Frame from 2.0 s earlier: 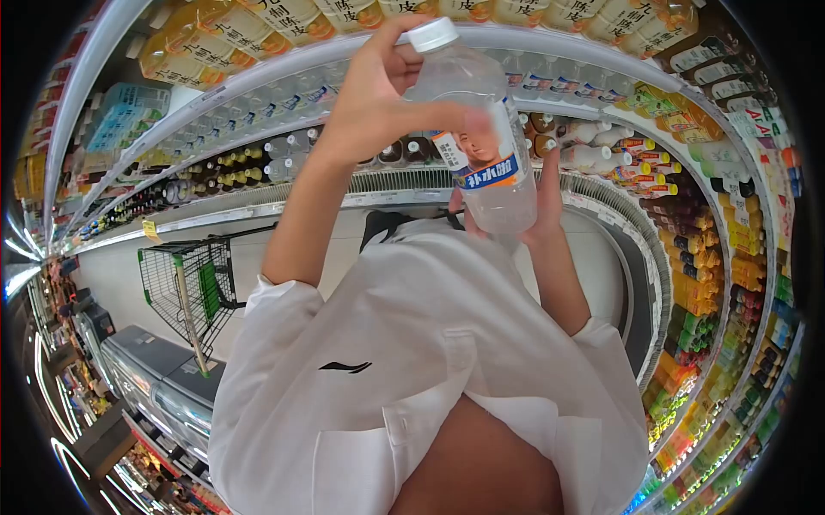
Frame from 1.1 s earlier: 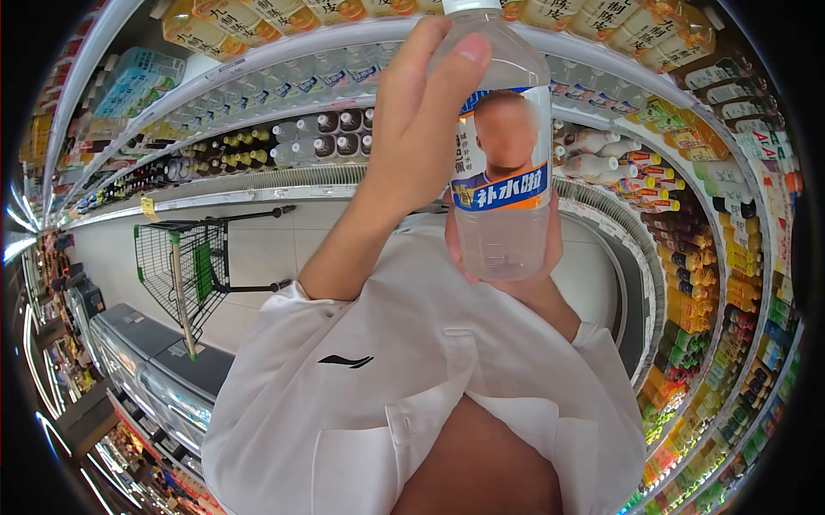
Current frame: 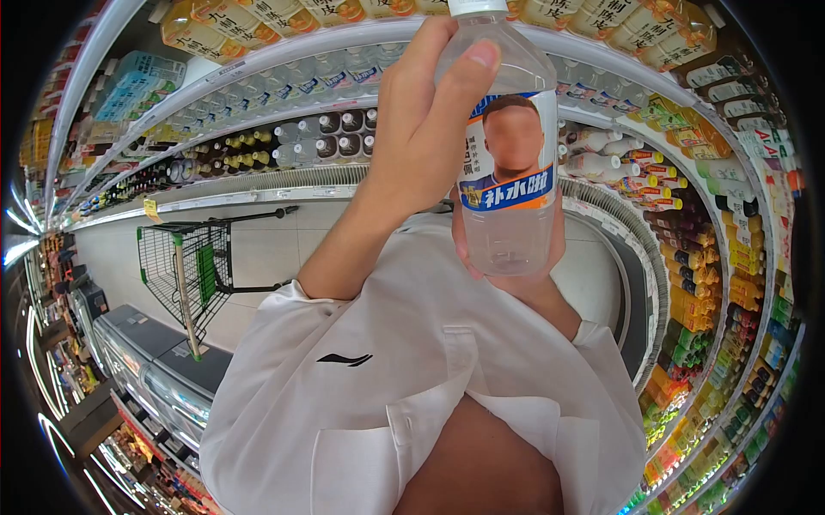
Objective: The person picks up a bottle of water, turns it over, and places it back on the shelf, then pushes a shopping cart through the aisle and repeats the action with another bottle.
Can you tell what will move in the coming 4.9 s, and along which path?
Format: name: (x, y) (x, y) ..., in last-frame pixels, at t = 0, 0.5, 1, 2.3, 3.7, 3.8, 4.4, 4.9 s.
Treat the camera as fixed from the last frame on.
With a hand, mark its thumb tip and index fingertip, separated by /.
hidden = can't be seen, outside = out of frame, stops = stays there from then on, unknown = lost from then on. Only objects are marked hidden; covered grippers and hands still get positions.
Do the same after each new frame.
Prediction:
clear water bottle with blue and orange label: (505, 147) (500, 143) (494, 135) (496, 124) (491, 110) (487, 118) (482, 174) (467, 93)
left hand: (483, 46)/(477, 48) (470, 42)/(462, 49) (460, 35)/(451, 41) (462, 33)/(450, 40) (468, 29)/(481, 31) (452, 26)/(499, 40) (484, 197)/(493, 139) (465, 110)/(474, 72)

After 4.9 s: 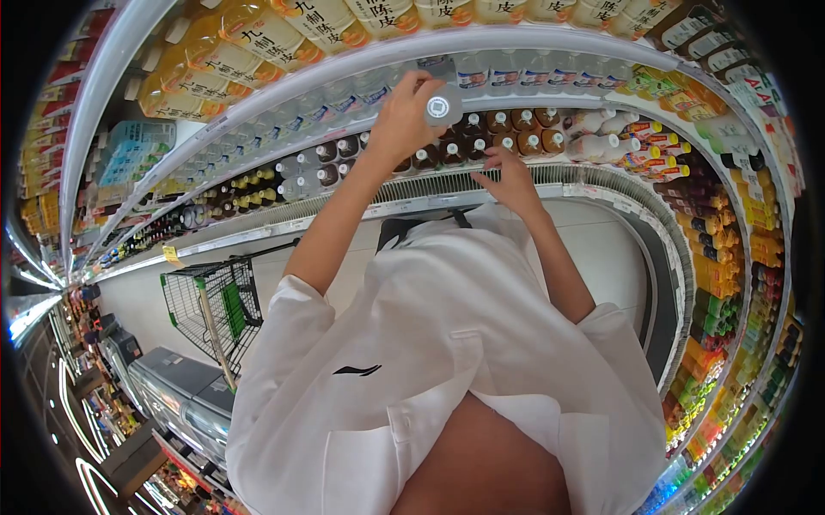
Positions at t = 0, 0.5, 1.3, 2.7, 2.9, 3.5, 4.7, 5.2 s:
clear water bottle with blue and orange label: (440, 108) (434, 75) (442, 79) hidden hidden hidden (474, 74) (476, 72)
left hand: (441, 125)/(441, 86) (440, 81)/(428, 39) (453, 73)/(428, 38) outside (674, 401)/(670, 402) (630, 336)/(606, 331) (542, 124)/(531, 97) (508, 73)/(489, 66)
right hand: (475, 174)/(492, 147) (469, 221)/(477, 204) (533, 253)/(539, 265) (599, 294)/(600, 297) (617, 287)/(619, 291) (593, 329)/(572, 344) (585, 157)/(571, 154) (586, 160)/(599, 184)

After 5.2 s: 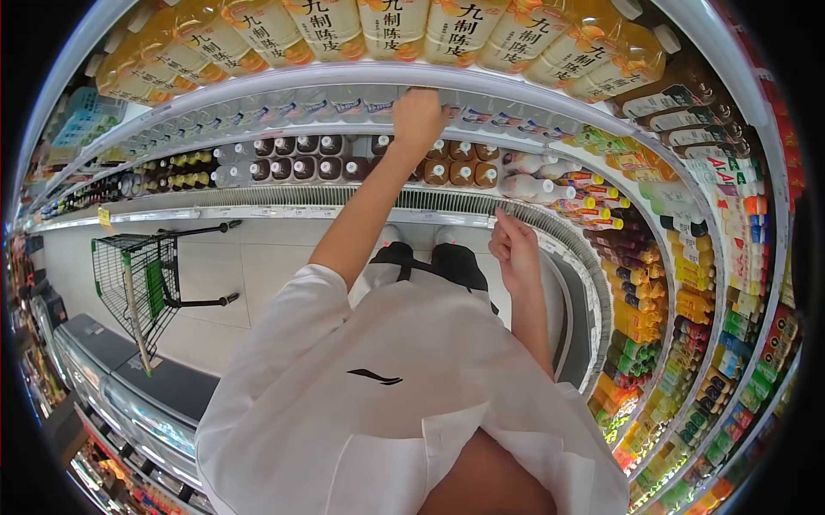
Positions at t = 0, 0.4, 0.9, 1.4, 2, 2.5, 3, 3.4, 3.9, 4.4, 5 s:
clear water bottle with blue and orange label: (415, 106) (407, 106) (411, 128) (397, 199) (398, 213) (401, 218) (390, 228) (396, 225) (391, 223) (399, 222) (400, 230)
left hand: (449, 110)/(432, 100) (424, 120)/(411, 95) (413, 142)/(408, 108) (404, 179)/(407, 121) (352, 135)/(377, 128) (355, 139)/(379, 129) (351, 160)/(370, 138) (369, 162)/(365, 124) (363, 160)/(366, 128) (376, 163)/(370, 121) (365, 158)/(379, 142)
right hand: (502, 212)/(510, 238) (491, 210)/(498, 235) (464, 211)/(476, 236) (485, 189)/(414, 194) (472, 211)/(394, 225) (484, 221)/(401, 234) (479, 226)/(393, 242) (480, 224)/(396, 240) (476, 225)/(403, 223) (480, 225)/(399, 237) (485, 229)/(406, 232)

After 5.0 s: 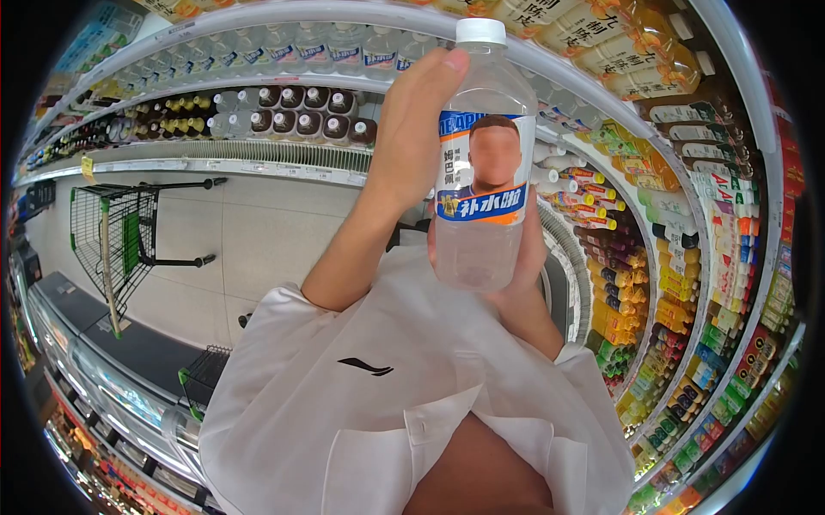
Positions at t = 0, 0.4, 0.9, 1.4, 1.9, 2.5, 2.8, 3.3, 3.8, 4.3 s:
left hand: (454, 82)/(466, 73) (460, 85)/(467, 72) (452, 79)/(462, 88) (460, 70)/(472, 90) (460, 68)/(467, 85) (455, 60)/(469, 75) (460, 71)/(464, 79) (438, 57)/(461, 79) (437, 77)/(443, 81) (441, 55)/(459, 85)

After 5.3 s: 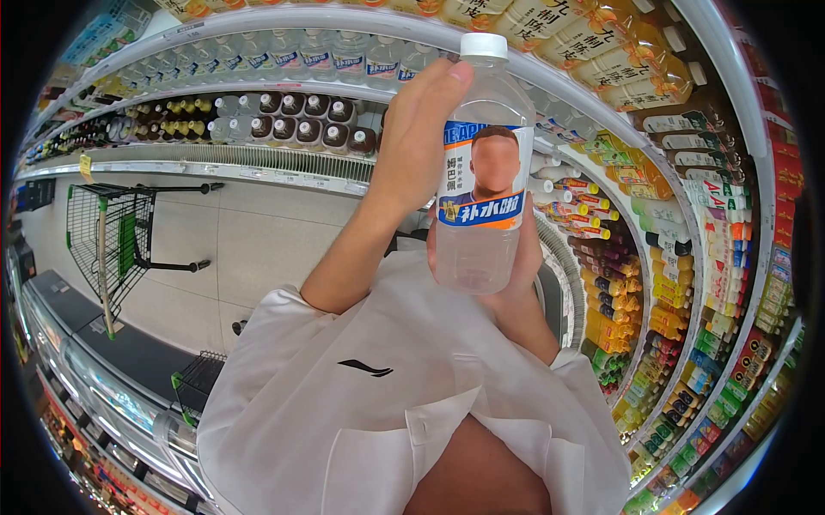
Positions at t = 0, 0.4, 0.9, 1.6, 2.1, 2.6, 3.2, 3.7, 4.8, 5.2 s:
clear water bottle with blue and orange label: (483, 169) (478, 170) (478, 168) (480, 164) (555, 159) (576, 188) (481, 151) (464, 97) (430, 71) (437, 71)
left hand: (452, 71)/(465, 95) (446, 72)/(462, 94) (445, 73)/(463, 96) (449, 78)/(464, 96) (557, 112)/(533, 100) (594, 170)/(576, 139) (479, 167)/(492, 130) (448, 109)/(467, 76) (457, 83)/(458, 47) (460, 87)/(458, 47)

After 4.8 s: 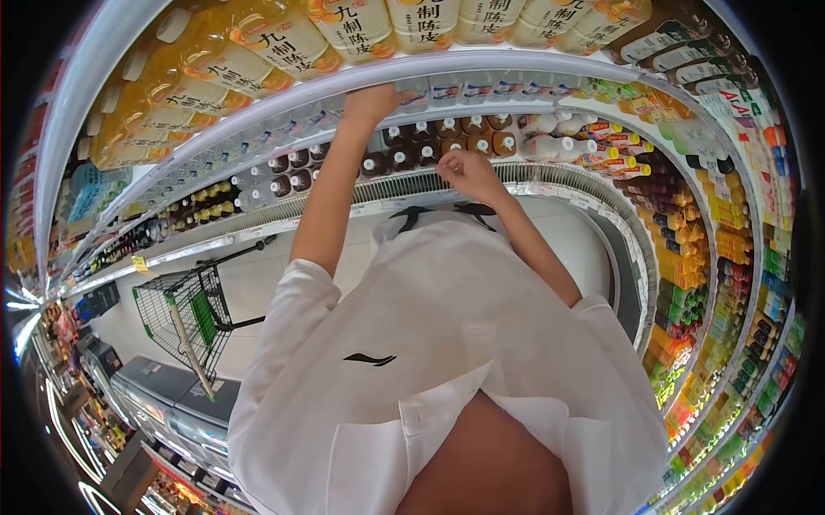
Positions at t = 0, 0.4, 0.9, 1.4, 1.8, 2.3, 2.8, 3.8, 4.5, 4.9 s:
clear water bottle with blue and orange label: (445, 89) (445, 89) (442, 90) (459, 107) (542, 134) (602, 128) (626, 143) (632, 153) (622, 149) (600, 136)
left hand: (416, 96)/(399, 60) (420, 98)/(397, 63) (472, 85)/(445, 63) (473, 123)/(467, 88) (581, 95)/(555, 76) (629, 101)/(597, 62) (676, 140)/(641, 68) (683, 157)/(653, 80) (666, 146)/(628, 74) (666, 152)/(624, 84)
right hand: (438, 170)/(445, 166) (470, 195)/(474, 190) (487, 215)/(490, 207) (515, 187)/(515, 185) (596, 140)/(540, 165) (661, 160)/(598, 178) (663, 175)/(614, 190) (669, 185)/(618, 199) (668, 180)/(618, 190) (649, 197)/(602, 161)

